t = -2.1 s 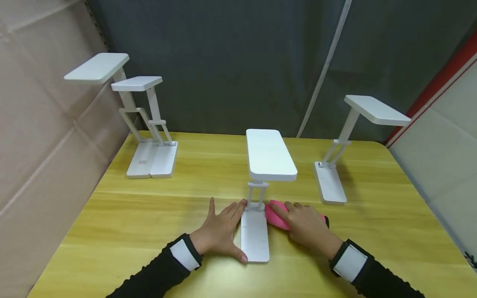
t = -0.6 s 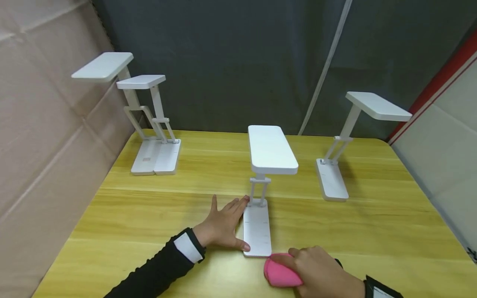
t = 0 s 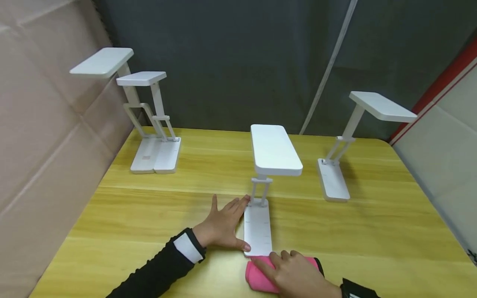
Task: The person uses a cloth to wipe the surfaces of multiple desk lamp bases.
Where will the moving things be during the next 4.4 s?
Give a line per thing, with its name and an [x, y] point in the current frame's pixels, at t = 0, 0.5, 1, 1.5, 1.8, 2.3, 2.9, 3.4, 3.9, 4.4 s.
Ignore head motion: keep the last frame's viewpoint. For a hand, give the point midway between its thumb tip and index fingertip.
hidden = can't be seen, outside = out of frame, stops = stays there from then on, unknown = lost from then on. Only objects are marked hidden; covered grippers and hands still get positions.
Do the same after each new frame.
pink cloth: [265, 276] [276, 239] [274, 238] [261, 218] [255, 223] [273, 270] [292, 267] [309, 263] [312, 265] [309, 251]
white folding desk lamp: [262, 180] [262, 180] [262, 180] [262, 180] [262, 180] [260, 178] [278, 158] [297, 138] [305, 134] [306, 135]
right hand: [260, 281] [276, 239] [274, 240] [263, 222] [258, 225] [272, 267] [293, 267] [310, 264] [313, 267] [311, 252]

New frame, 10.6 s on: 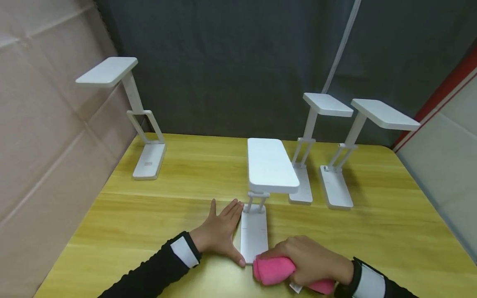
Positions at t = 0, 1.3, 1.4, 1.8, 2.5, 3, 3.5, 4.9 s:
pink cloth: [277, 270] [266, 223] [268, 225] [280, 265] [276, 211] [282, 246] [280, 216] [260, 281]
right hand: [276, 264] [269, 224] [271, 226] [282, 261] [281, 212] [286, 245] [286, 217] [260, 285]

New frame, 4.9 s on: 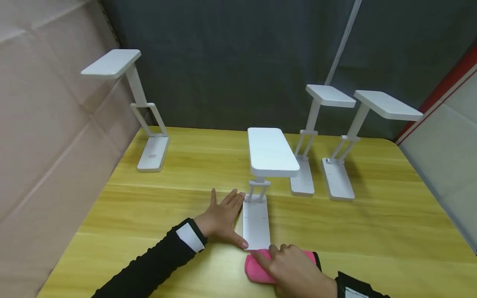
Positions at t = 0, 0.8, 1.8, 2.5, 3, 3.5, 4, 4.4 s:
pink cloth: [262, 269] [259, 269] [259, 227] [251, 212] [267, 254] [267, 213] [278, 255] [282, 246]
white folding desk lamp: [260, 183] [260, 183] [260, 183] [260, 183] [260, 183] [260, 183] [260, 183] [261, 169]
right hand: [262, 273] [262, 270] [263, 229] [257, 215] [268, 253] [270, 214] [278, 253] [281, 245]

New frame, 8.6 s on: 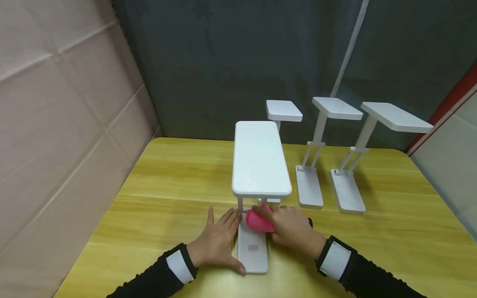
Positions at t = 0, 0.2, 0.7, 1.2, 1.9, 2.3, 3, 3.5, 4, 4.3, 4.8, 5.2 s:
pink cloth: [261, 221] [264, 231] [273, 265] [252, 222] [260, 238] [250, 229] [286, 236] [278, 222] [287, 276] [284, 225] [280, 247] [278, 285]
right hand: [264, 221] [267, 233] [271, 260] [251, 226] [253, 243] [251, 234] [277, 241] [281, 225] [285, 270] [283, 228] [282, 250] [271, 289]

